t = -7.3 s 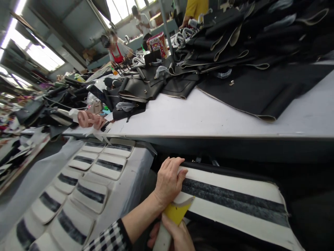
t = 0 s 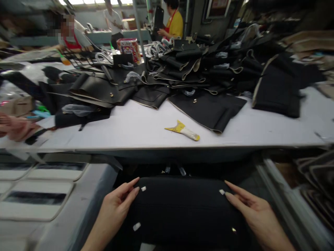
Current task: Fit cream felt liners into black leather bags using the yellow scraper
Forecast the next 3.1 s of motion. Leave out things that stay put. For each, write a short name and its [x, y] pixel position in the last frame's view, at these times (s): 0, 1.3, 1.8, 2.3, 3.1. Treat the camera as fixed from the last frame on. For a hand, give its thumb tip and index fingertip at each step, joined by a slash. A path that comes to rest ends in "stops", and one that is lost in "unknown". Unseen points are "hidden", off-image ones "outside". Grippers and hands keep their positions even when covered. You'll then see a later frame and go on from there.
black leather bag with cream felt liner: [180, 177] [182, 201] [179, 210] [180, 208] [178, 217]
black base panel with metal studs: [184, 213] [184, 209] [179, 214] [180, 213] [179, 218]
left hand: [140, 189]/[140, 179] [135, 199]/[133, 194] [138, 205]/[132, 212] [140, 205]/[132, 211] [132, 208]/[133, 200]

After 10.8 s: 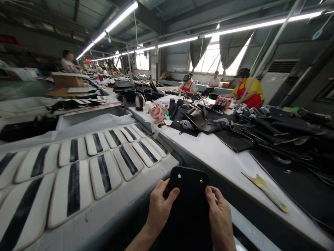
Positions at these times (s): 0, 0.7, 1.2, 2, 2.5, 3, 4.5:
black leather bag with cream felt liner: [189, 216] [198, 219] [189, 210] [189, 226] [194, 214] [187, 229] [198, 214]
black base panel with metal studs: [189, 213] [200, 218] [194, 207] [198, 226] [192, 246] [191, 228] [197, 223]
left hand: [176, 188]/[176, 182] [192, 189]/[188, 173] [188, 170]/[192, 177] [210, 197]/[212, 186] [201, 181]/[203, 180] [188, 165]/[205, 177] [188, 195]/[187, 197]
right hand: [206, 189]/[202, 190] [215, 196]/[212, 195] [202, 191]/[200, 193] [210, 211]/[201, 203] outside [199, 191]/[196, 189] [218, 208]/[215, 216]

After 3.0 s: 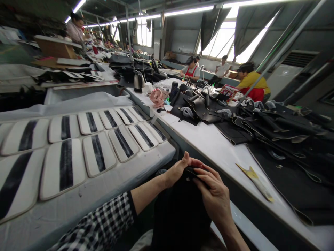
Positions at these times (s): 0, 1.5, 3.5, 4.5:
black leather bag with cream felt liner: [180, 213] [191, 199] [177, 201] [177, 198]
black base panel with metal studs: [184, 213] [189, 207] [175, 203] [178, 200]
left hand: [187, 152]/[204, 166] [183, 180]/[182, 182] [159, 197]/[159, 180] [168, 177]/[163, 170]
right hand: [196, 178]/[193, 177] [212, 195]/[207, 202] [197, 186]/[194, 178] [197, 180]/[191, 183]

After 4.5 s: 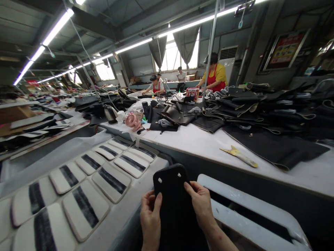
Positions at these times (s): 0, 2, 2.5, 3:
black leather bag with cream felt liner: [175, 209] [161, 214] [164, 215] [167, 215]
left hand: [159, 193]/[155, 188] [174, 192]/[178, 178] unknown
right hand: [184, 182]/[183, 188] [167, 199]/[161, 191] [135, 172]/[137, 155] [179, 190]/[184, 178]

